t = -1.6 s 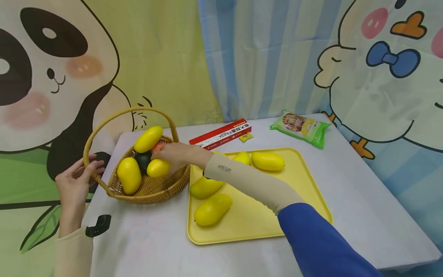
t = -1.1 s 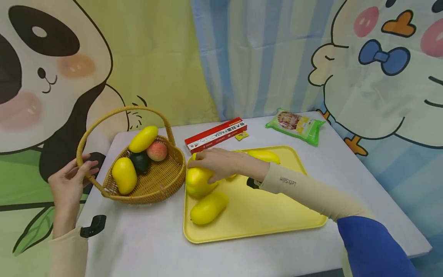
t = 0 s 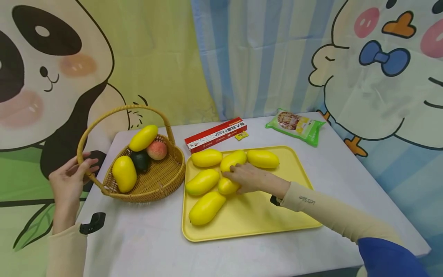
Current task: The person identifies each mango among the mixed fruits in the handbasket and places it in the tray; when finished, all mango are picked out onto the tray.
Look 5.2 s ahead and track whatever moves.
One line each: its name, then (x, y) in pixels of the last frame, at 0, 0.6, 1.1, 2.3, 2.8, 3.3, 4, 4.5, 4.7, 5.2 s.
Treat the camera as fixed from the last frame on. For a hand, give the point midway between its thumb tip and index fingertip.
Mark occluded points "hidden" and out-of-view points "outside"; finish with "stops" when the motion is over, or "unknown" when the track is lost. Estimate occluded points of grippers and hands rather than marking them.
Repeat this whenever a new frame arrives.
yellow mango: (230, 185) (228, 186) (226, 177) stops
yellow mango: (143, 138) (143, 138) (143, 138) (140, 140) (139, 142) (139, 142) (147, 149) (198, 156) (211, 167) (231, 197)
right hand: (228, 185) (226, 186) (215, 182) (136, 139) (136, 143) (137, 141) (145, 150) (196, 158) (209, 169) (229, 198)

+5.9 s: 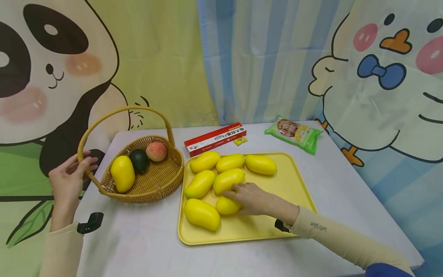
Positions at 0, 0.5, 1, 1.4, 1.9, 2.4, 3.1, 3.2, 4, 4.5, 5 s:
yellow mango: (123, 173) (123, 173) (123, 173) (123, 173) (123, 173) (123, 178) (127, 183) (128, 184) (135, 175) (190, 158) (234, 163)
right hand: (228, 205) (226, 208) (215, 201) (167, 178) (121, 176) (119, 179) (118, 183) (119, 184) (134, 174) (190, 159) (234, 165)

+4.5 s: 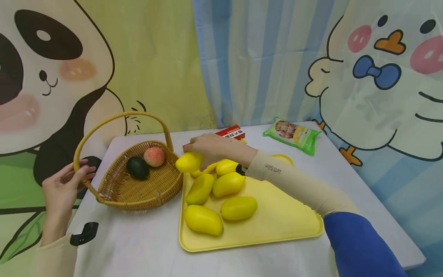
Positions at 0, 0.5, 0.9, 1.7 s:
yellow mango: (190, 162) (235, 166) (252, 179) (257, 186)
right hand: (190, 163) (234, 168) (250, 179) (254, 187)

